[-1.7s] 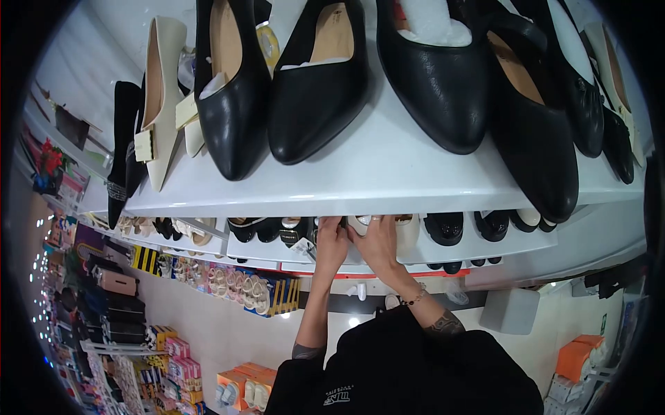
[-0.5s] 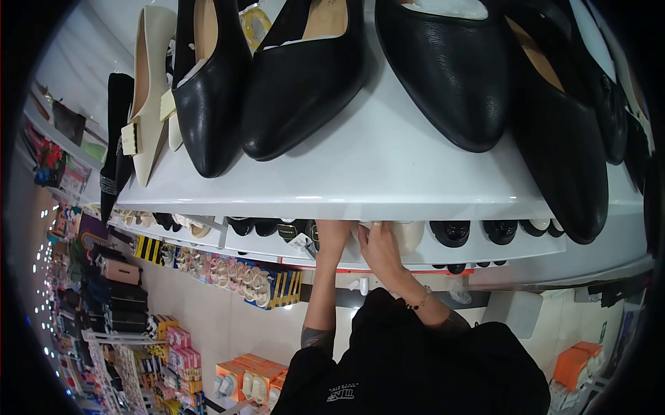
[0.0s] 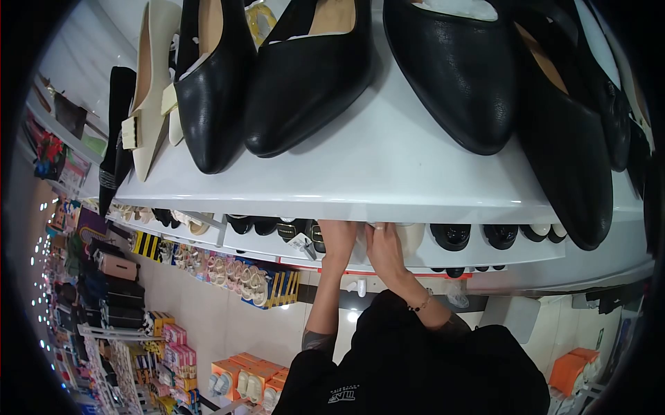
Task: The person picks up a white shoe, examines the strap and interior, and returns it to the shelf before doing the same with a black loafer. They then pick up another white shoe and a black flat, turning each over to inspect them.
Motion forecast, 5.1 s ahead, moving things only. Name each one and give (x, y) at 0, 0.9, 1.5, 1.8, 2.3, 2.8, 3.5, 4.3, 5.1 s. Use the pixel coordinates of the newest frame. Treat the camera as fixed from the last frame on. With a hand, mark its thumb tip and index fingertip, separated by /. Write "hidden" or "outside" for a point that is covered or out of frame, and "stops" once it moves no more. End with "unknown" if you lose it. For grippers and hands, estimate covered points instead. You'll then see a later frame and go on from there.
black flat with gold buckle: (291, 228) (291, 228) (291, 228) (291, 228) (291, 228) (306, 208) (286, 217) (225, 293) (222, 276)
white Mary Jane shoe: (361, 234) (350, 224) stops
left hand: (352, 210)/(348, 202) (339, 245)/(367, 238) (296, 280)/(311, 261) (277, 248)/(269, 239) (280, 243)/(274, 230) (274, 254)/(265, 237) (244, 263)/(237, 251) (211, 278)/(220, 257) (205, 281)/(230, 255)
right hand: (367, 227)/(375, 208) (343, 316)/(334, 288) (340, 278)/(331, 254) (337, 281)/(331, 265) (297, 284)/(295, 272) (294, 168)/(298, 153) (292, 174)/(295, 167) (246, 263)/(247, 255) (231, 328)/(225, 289)

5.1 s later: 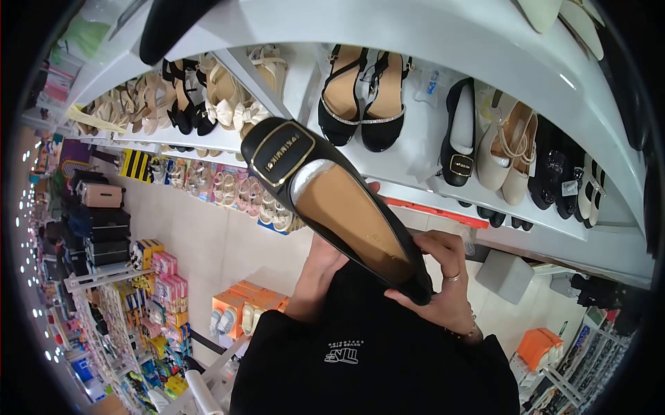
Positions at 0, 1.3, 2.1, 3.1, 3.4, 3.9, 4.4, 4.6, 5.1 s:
black flat with gold buckle: (335, 207) (387, 184) (421, 199) (435, 208) (433, 208) (451, 217) (448, 217) (447, 218) (435, 211)
left hand: (333, 219)/(355, 176) (385, 231)/(372, 197) (412, 250)/(384, 208) (390, 233)/(396, 210) (387, 233)/(394, 209) (342, 223)/(343, 230) (370, 252)/(378, 238) (399, 298)/(410, 250) (361, 228)/(360, 222)
right hand: (388, 290)/(416, 236) (393, 268)/(416, 226) (399, 261)/(409, 220) (427, 264)/(417, 221) (429, 266)/(416, 222) (484, 257)/(412, 227) (479, 261)/(410, 237) (468, 270)/(415, 232) (440, 271)/(415, 231)

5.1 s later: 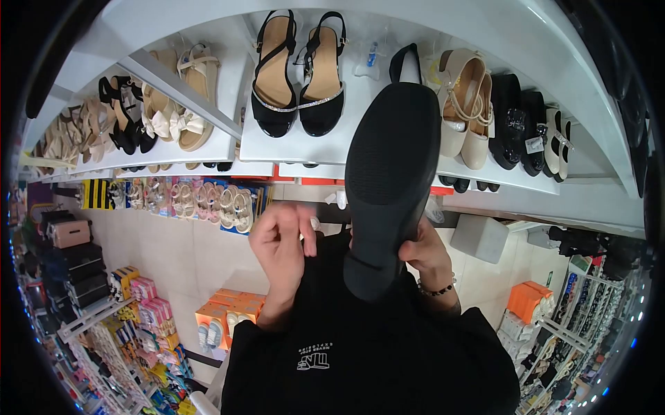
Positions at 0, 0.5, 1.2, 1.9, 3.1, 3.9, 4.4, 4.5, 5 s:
black flat with gold buckle: (389, 189) (324, 196) (299, 211) (374, 219) (375, 219) (302, 202) (285, 183) (292, 175) (313, 184)
left hand: (304, 224)/(304, 216) (326, 241)/(320, 190) (278, 214)/(321, 176) (357, 234)/(368, 197) (359, 227)/(370, 199) (296, 191)/(317, 172) (267, 179)/(293, 152) (269, 182)/(295, 154) (291, 219)/(315, 178)
right hand: (401, 256)/(368, 215) (347, 276)/(370, 185) (399, 326)/(391, 235) (449, 270)/(454, 236) (454, 239)/(459, 228) (430, 241)/(432, 220) (405, 232)/(408, 204) (402, 232)/(407, 198) (394, 247)/(413, 186)

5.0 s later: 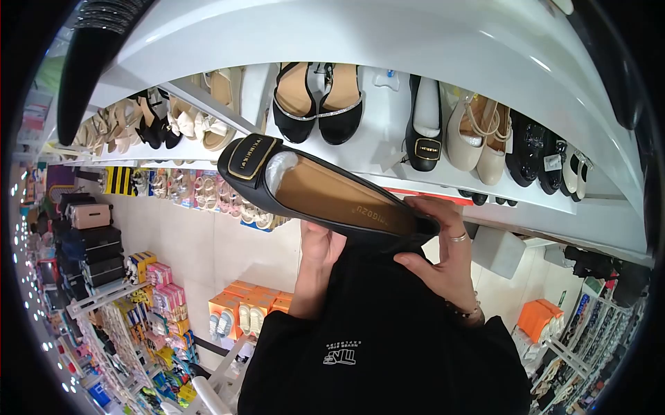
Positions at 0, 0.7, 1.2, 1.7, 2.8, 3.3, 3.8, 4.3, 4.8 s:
black flat with gold buckle: (324, 194) (352, 203) (356, 208) (360, 223) (384, 197) (392, 204) (395, 205) (382, 206) (459, 149)
left hand: (302, 225)/(328, 187) (319, 227)/(336, 183) (329, 232)/(337, 186) (350, 258)/(347, 200) (375, 246)/(354, 185) (343, 243)/(327, 175) (334, 242)/(327, 174) (319, 242)/(318, 178) (347, 267)/(295, 204)
right hand: (394, 259)/(417, 203) (410, 265)/(441, 210) (413, 263)/(444, 207) (417, 285)/(444, 214) (429, 259)/(446, 208) (449, 256)/(457, 205) (446, 257)/(457, 208) (435, 257)/(447, 207) (511, 211)/(495, 185)

